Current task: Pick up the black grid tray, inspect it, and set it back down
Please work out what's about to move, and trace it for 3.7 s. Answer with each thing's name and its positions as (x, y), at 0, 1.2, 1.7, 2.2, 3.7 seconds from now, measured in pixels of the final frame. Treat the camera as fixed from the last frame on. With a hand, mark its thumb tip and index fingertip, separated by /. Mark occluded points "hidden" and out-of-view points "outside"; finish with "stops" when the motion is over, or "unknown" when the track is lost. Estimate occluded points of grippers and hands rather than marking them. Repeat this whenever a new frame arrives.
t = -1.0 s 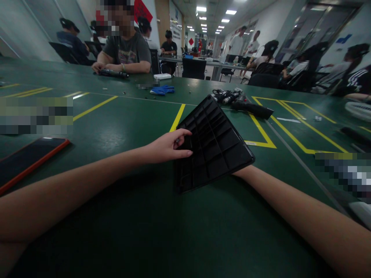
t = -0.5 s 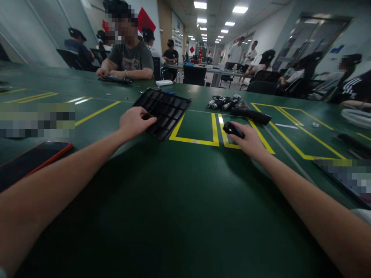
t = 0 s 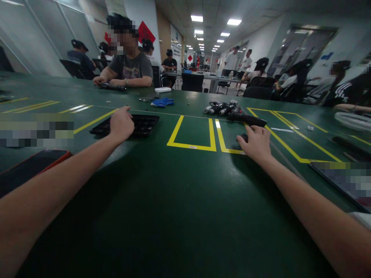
left hand: (136, 118)/(140, 117) (178, 144)/(173, 143) (131, 111)/(129, 116) (139, 127)/(123, 128) (177, 146)/(178, 145)
right hand: (235, 137)/(242, 128) (244, 142)/(246, 137) stops

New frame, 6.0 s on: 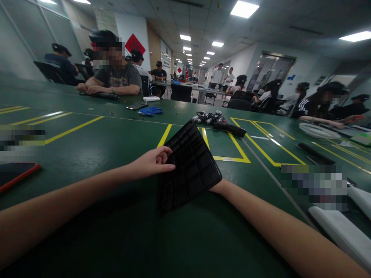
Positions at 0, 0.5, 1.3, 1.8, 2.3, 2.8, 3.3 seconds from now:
black grid tray: hidden (177, 153) (118, 135) (118, 135) (118, 135) (118, 135) (124, 136)
left hand: (175, 166)/(173, 155) (164, 155)/(158, 144) (152, 149)/(165, 145) (180, 196)/(188, 190) (160, 160)/(159, 161) (129, 129)/(128, 130) (133, 139)/(121, 142)

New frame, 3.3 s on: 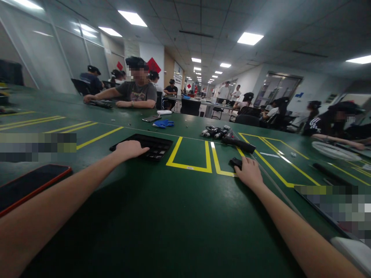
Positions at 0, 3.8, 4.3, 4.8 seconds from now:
black grid tray: (146, 147) (196, 176) (144, 145) (141, 146)
left hand: (150, 149)/(139, 151) (180, 178)/(177, 168) (142, 144)/(134, 145) (169, 166)/(180, 162)

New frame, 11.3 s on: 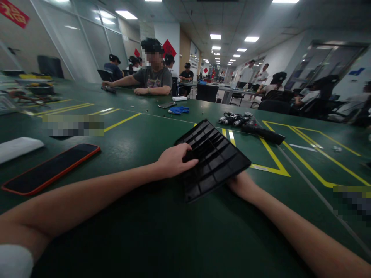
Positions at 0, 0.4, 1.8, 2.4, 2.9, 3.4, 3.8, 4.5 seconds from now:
black grid tray: (210, 158) (147, 123) (131, 127) (139, 126) (143, 126) (204, 148) (214, 166) (214, 166)
small black plastic stand: hidden (269, 155) (278, 162) (268, 156) (267, 154) hidden hidden hidden
left hand: (196, 161)/(190, 152) (151, 128)/(139, 128) (185, 148)/(184, 150) (143, 122)/(136, 124) (146, 129)/(137, 131) (195, 148)/(193, 144) (204, 167)/(202, 157) (203, 164)/(201, 153)

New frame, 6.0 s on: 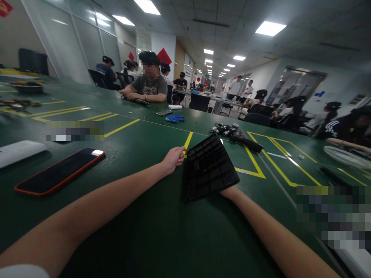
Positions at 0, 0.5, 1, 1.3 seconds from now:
black grid tray: hidden hidden (209, 168) (166, 146)
left hand: (184, 148)/(185, 151) (188, 150)/(188, 153) (199, 172)/(196, 163) (165, 149)/(158, 147)

